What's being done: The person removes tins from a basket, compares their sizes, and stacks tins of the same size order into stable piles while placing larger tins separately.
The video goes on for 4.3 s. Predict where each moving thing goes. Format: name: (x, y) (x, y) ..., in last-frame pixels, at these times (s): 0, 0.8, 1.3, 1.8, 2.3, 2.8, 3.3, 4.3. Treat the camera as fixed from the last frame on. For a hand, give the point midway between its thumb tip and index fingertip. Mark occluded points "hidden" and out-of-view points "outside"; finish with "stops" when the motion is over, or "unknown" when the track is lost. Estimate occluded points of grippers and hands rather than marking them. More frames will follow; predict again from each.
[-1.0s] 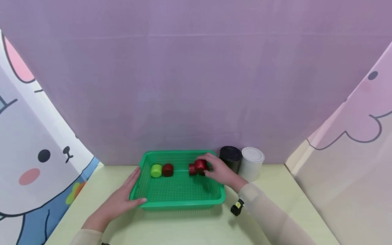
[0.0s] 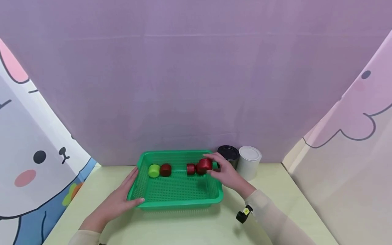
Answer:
small red tin: (206, 165) (212, 167) (219, 166) (225, 166) (231, 166) (237, 166) (239, 167) (236, 176)
right hand: (203, 165) (209, 168) (216, 168) (223, 167) (229, 168) (235, 169) (236, 169) (234, 178)

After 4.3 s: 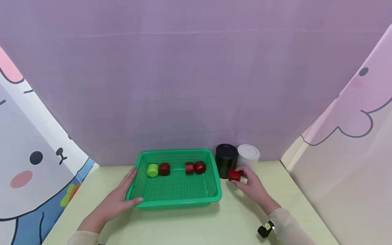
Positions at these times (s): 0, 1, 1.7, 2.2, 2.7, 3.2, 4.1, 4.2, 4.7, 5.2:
small red tin: (235, 175) (233, 179) (233, 179) (232, 179) (232, 180) (232, 180) (230, 184) (230, 184) (230, 184) hidden
right hand: (233, 177) (233, 181) (232, 181) (232, 182) (232, 182) (234, 180) (219, 168) (217, 167) (203, 161) (191, 160)

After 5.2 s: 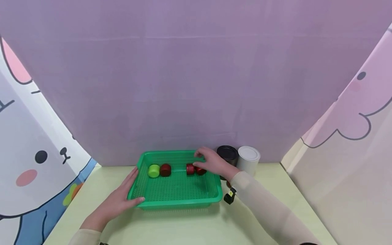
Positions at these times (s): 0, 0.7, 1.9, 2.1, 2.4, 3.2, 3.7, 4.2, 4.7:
small red tin: (190, 169) (190, 170) (190, 170) (190, 170) (190, 170) (188, 166) (186, 161) (195, 159) (205, 161)
right hand: (192, 161) (183, 163) (186, 171) (186, 172) (186, 172) (183, 167) (181, 162) (191, 160) (204, 161)

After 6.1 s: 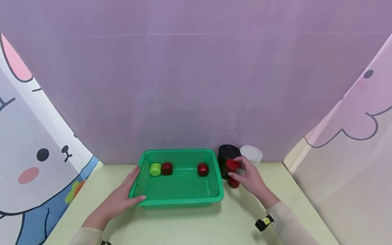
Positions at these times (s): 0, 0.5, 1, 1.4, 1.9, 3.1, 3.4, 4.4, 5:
small red tin: (231, 166) (237, 169) (238, 171) stops
right hand: (230, 168) (234, 171) (235, 173) (235, 175) (235, 177) (234, 177) (234, 177) (235, 176) (229, 167)

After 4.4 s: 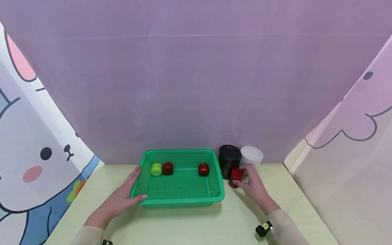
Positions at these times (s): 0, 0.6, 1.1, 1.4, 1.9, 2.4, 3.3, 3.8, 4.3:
right hand: (236, 176) (230, 167) (211, 164) (205, 165) (200, 167) (200, 168) (200, 173) stops

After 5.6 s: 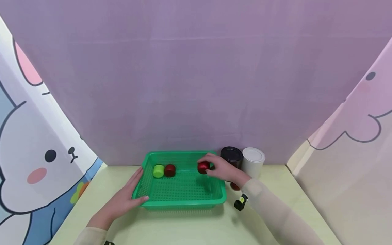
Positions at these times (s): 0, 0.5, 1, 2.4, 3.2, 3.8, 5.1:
small red tin: (203, 167) (209, 167) (215, 168) (230, 172) (235, 170) (238, 170) (243, 170)
right hand: (200, 167) (206, 167) (213, 168) (227, 168) (232, 172) (236, 172) (240, 173)

